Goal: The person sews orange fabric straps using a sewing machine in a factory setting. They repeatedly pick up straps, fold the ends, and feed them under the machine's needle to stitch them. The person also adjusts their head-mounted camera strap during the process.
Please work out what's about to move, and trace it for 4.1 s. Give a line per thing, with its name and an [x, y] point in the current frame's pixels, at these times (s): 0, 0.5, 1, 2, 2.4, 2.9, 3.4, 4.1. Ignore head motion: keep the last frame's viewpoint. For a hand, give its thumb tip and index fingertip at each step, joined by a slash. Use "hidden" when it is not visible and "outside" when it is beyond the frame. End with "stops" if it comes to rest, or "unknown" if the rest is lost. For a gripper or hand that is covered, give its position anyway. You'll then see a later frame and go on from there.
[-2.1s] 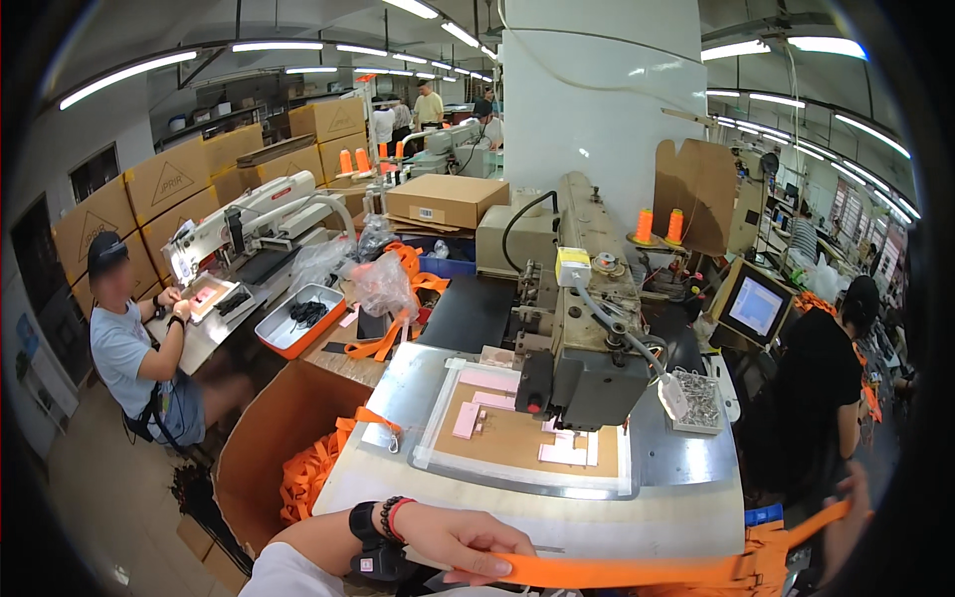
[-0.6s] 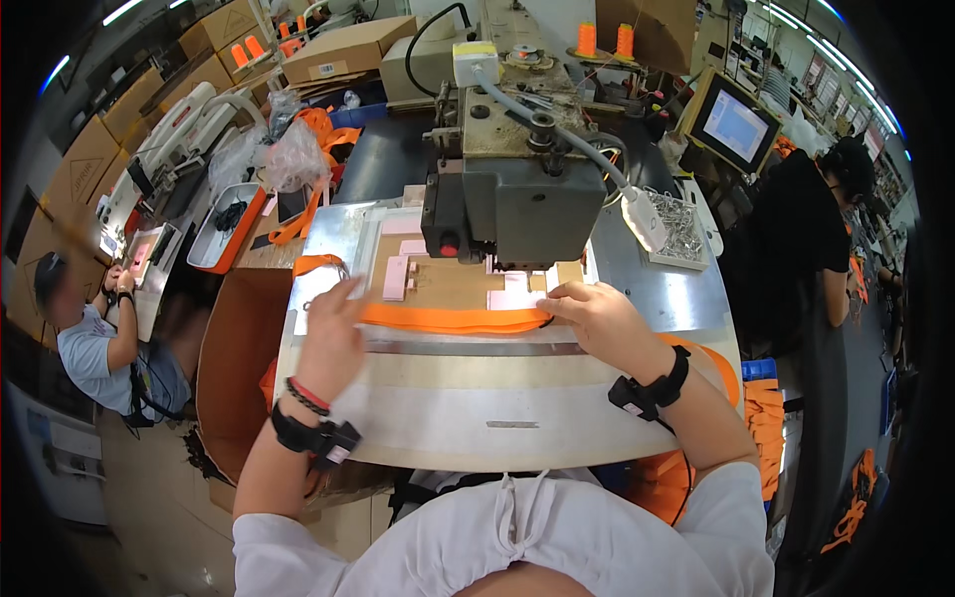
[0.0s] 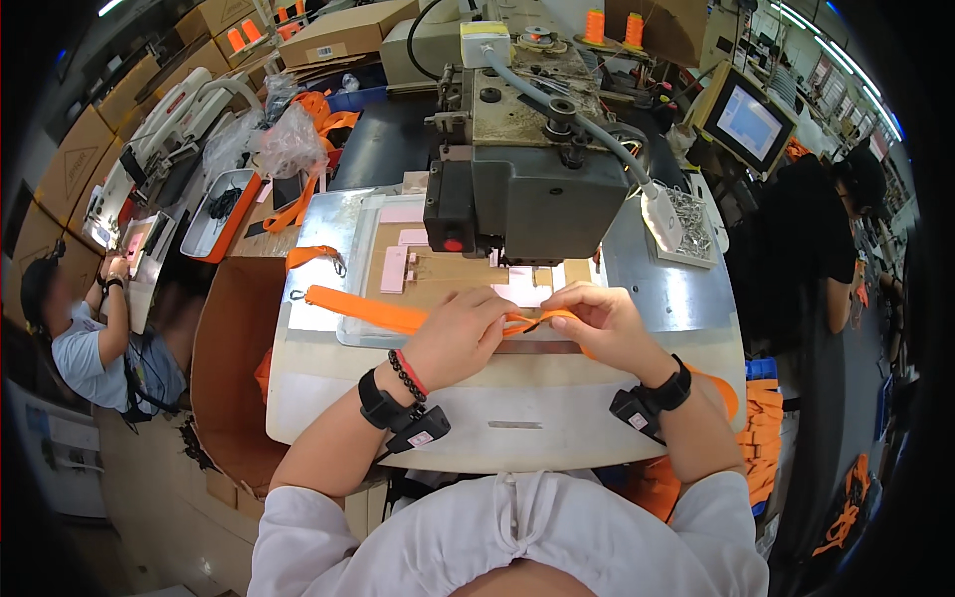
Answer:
orange strap with black buckle and metal hook: [522, 322] [535, 337] [539, 333] [539, 344] [542, 353] [536, 366] [535, 374] [527, 360]
left hand: [501, 327]/[513, 311] [513, 347]/[525, 319] [512, 331]/[529, 321] [519, 355]/[523, 342] [522, 361]/[524, 357] [509, 375]/[507, 372] [509, 382]/[511, 380] [498, 374]/[510, 364]
right hand: [556, 320]/[545, 306] [558, 317]/[547, 319] [557, 324]/[528, 302] [545, 358]/[548, 343] [543, 366]/[546, 349] [541, 386]/[546, 362] [533, 388]/[542, 373] [536, 376]/[542, 360]

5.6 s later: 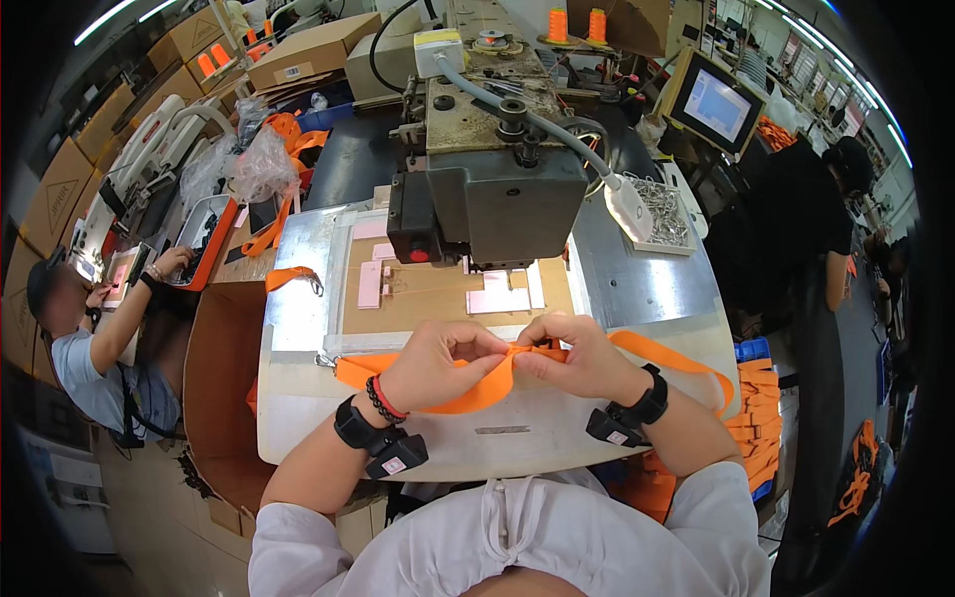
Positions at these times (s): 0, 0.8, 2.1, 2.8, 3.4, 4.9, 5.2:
orange strap with black buckle and metal hook: [515, 354] [516, 360] [506, 301] [512, 301] [509, 281] [523, 276] [519, 277]
left hand: [498, 363]/[503, 352] [492, 367]/[499, 365] [490, 304]/[490, 291] [495, 312]/[495, 302] [495, 289]/[492, 280] [495, 303]/[511, 282] [493, 302]/[511, 282]
right hand: [519, 364]/[521, 351] [518, 368]/[521, 361] [522, 317]/[516, 300] [524, 317]/[519, 301] [525, 292]/[519, 282] [538, 291]/[531, 275] [533, 290]/[526, 276]

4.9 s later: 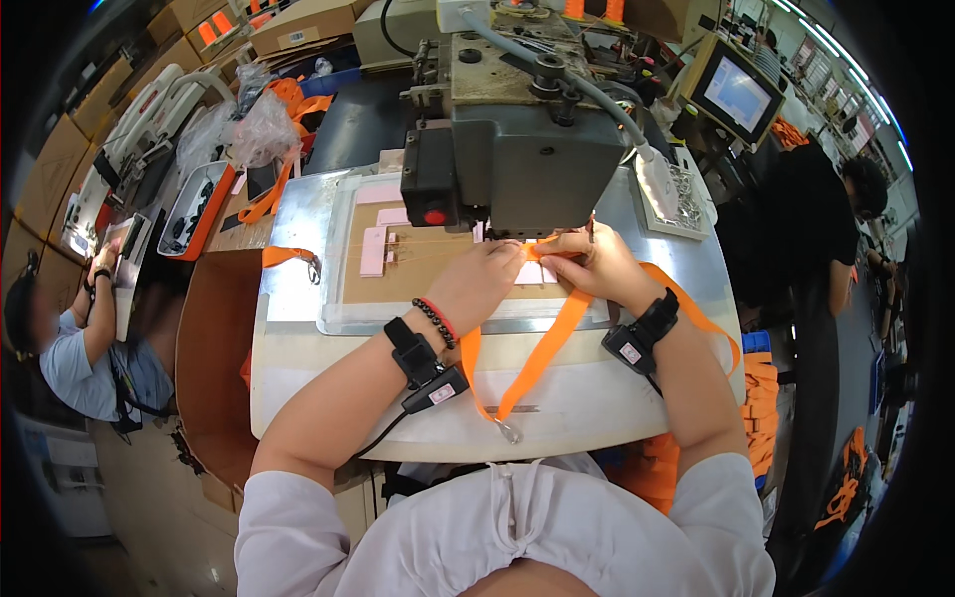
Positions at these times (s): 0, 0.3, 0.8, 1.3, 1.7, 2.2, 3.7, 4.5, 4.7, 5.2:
orange strap with black buckle and metal hook: [534, 249] [529, 250] [520, 252] [515, 252] [513, 253] [528, 251] [521, 251] [515, 253] stops
left hand: [503, 277]/[521, 255] [502, 275]/[521, 256] [487, 264]/[507, 257] [473, 267]/[495, 258] [468, 263]/[485, 257] [485, 263]/[493, 255] [501, 285]/[511, 254] [475, 271]/[501, 260] [474, 268]/[498, 260] [469, 265]/[507, 260]

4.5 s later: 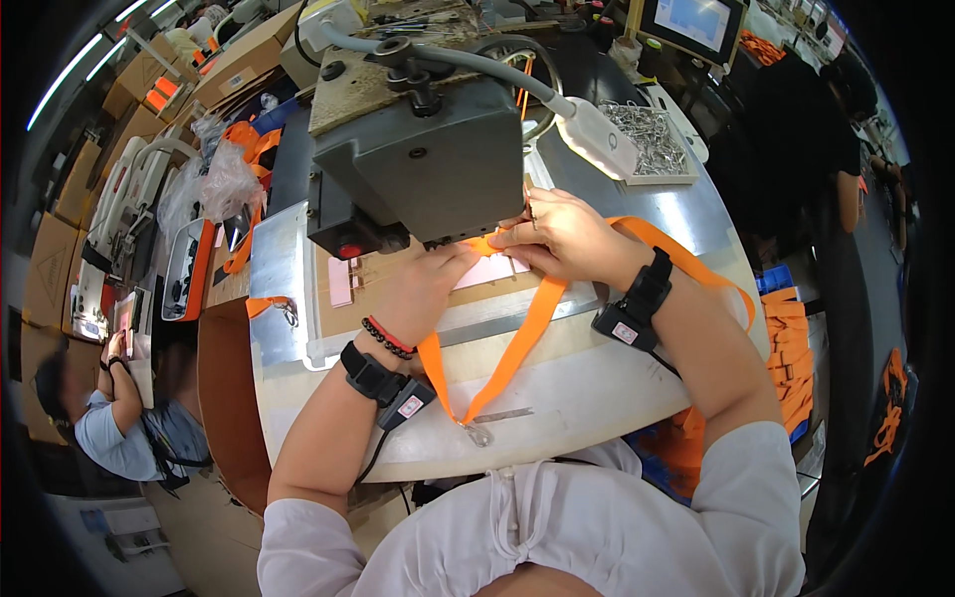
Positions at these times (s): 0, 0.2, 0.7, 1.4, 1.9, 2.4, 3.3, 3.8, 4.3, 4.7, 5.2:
orange strap with black buckle and metal hook: [483, 245] [482, 245] [480, 244] [489, 243] [487, 245] [491, 245] [494, 244] [495, 242] [465, 254] [395, 287] [416, 313]
orange strap with metal hook: [264, 304] [264, 304] [264, 304] [264, 304] [264, 304] [264, 304] [264, 304] [264, 304] [264, 304] [241, 332] hidden
left hand: [446, 273]/[471, 255] [444, 271]/[468, 257] [438, 270]/[477, 255] [440, 270]/[471, 254] [441, 269]/[470, 256] [441, 270]/[469, 258] [446, 270]/[473, 253] [448, 263]/[466, 252] [331, 300]/[342, 282] [236, 361]/[236, 345] [211, 370]/[205, 359]
right hand: [515, 258]/[500, 246] [516, 260]/[499, 247] [513, 258]/[500, 249] [515, 259]/[501, 247] [518, 254]/[506, 243] [519, 254]/[515, 243] [522, 255]/[517, 237] [518, 241]/[515, 231] [547, 238]/[515, 238] [593, 252]/[552, 249] [645, 298]/[623, 257]

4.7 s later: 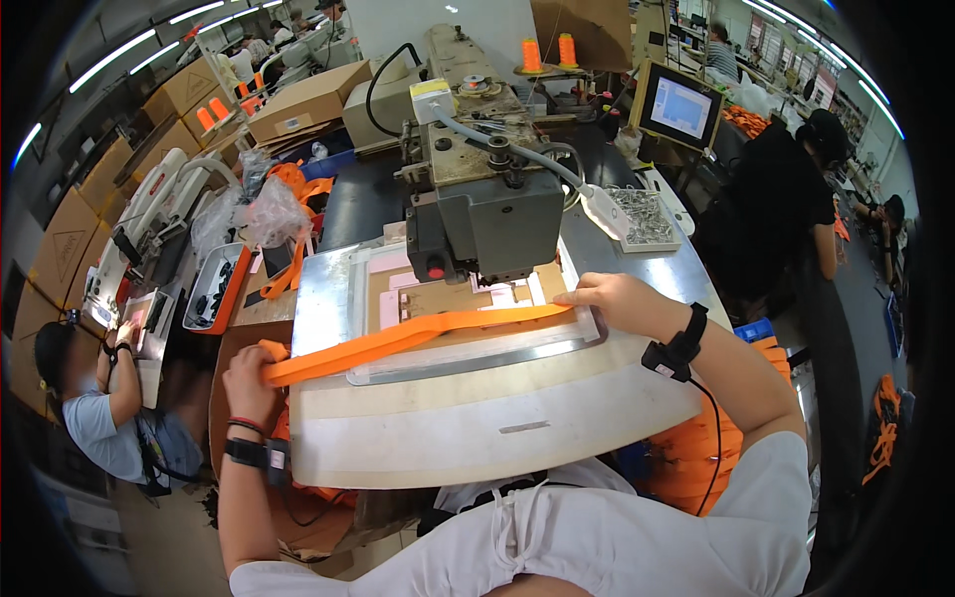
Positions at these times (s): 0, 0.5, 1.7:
orange strap with black buckle and metal hook: [433, 324] [446, 350] [413, 394]
left hand: [264, 377]/[268, 360] [228, 385]/[223, 374] [517, 349]/[528, 337]
right hand: [595, 303]/[563, 301] [636, 337]/[618, 305] [632, 238]/[632, 227]

